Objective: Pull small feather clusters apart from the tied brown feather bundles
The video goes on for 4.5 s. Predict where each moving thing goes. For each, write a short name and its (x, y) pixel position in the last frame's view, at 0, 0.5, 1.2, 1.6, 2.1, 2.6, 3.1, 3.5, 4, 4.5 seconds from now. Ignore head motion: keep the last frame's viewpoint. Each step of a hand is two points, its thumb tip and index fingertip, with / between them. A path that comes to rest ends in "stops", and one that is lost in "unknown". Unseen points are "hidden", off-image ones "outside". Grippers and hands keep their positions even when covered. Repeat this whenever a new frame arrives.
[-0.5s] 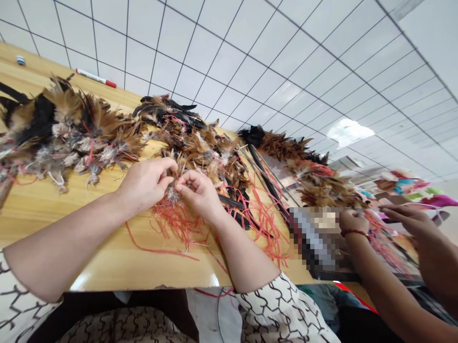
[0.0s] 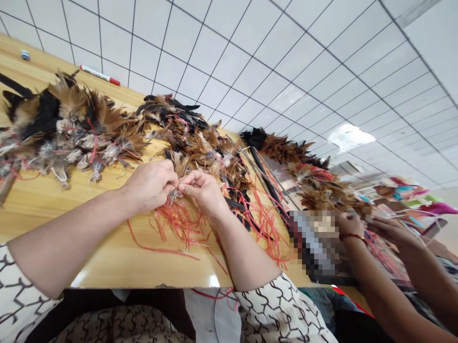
brown and black feather bundle: (177, 171) (178, 177) (178, 179) (179, 178) (178, 180) (178, 183) (179, 192) (178, 186) (180, 178) (180, 181)
left hand: (169, 183)/(170, 193) (173, 185)/(183, 186) (171, 186)/(174, 190) (173, 186)/(181, 189) (166, 186)/(173, 190) (168, 178)/(169, 182) (177, 187)/(171, 189) (168, 181)/(167, 186) (166, 170)/(168, 176) (164, 184)/(167, 186)
right hand: (174, 187)/(183, 187) (175, 191)/(179, 195) (183, 185)/(180, 195) (184, 186)/(180, 195) (185, 186)/(181, 195) (191, 187)/(189, 197) (188, 186)/(188, 194) (189, 187)/(191, 197) (182, 181)/(192, 185) (185, 175)/(190, 183)

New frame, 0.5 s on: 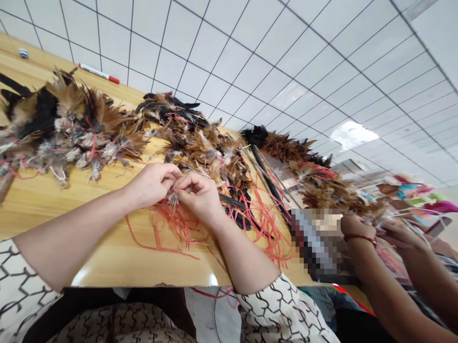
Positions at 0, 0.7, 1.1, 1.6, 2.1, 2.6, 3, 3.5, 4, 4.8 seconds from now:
brown and black feather bundle: (177, 175) (178, 177) (178, 177) (177, 178) (178, 182) (178, 190) (177, 185) (179, 177) (179, 179) (182, 176)
left hand: (172, 183)/(182, 185) (170, 185)/(173, 188) (173, 185)/(180, 188) (165, 185)/(172, 189) (167, 176)/(168, 180) (177, 186)/(170, 188) (167, 180)/(166, 184) (165, 169)/(167, 175) (163, 183)/(166, 184) (175, 176)/(167, 185)
right hand: (175, 190)/(178, 193) (183, 183)/(179, 193) (184, 184)/(179, 194) (184, 184)/(181, 194) (190, 185)/(189, 196) (188, 184)/(188, 193) (188, 185)/(190, 196) (181, 179)/(191, 184) (185, 173)/(190, 182) (184, 175)/(187, 183)

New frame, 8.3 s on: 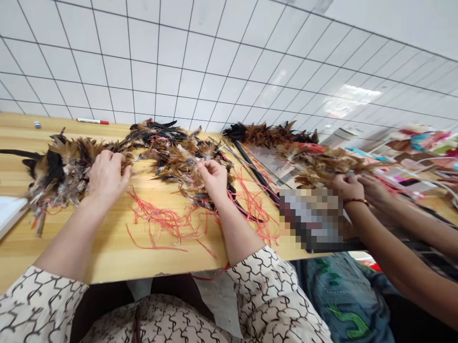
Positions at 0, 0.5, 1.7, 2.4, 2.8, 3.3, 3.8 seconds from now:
small brown feather cluster: (196, 170) (174, 173) (176, 169) (176, 173) (174, 174) (176, 175) (167, 172)
left hand: (127, 165)/(126, 164) (161, 176)/(157, 182) (169, 179)/(165, 182) (162, 184)/(163, 192) (165, 189)/(164, 193) (166, 182)/(171, 186) (156, 179)/(158, 185)
right hand: (195, 164)/(197, 170) (179, 181)/(176, 179) (166, 174)/(174, 179) (163, 179)/(171, 184) (162, 183)/(166, 182) (163, 177)/(168, 181) (172, 166)/(177, 169)

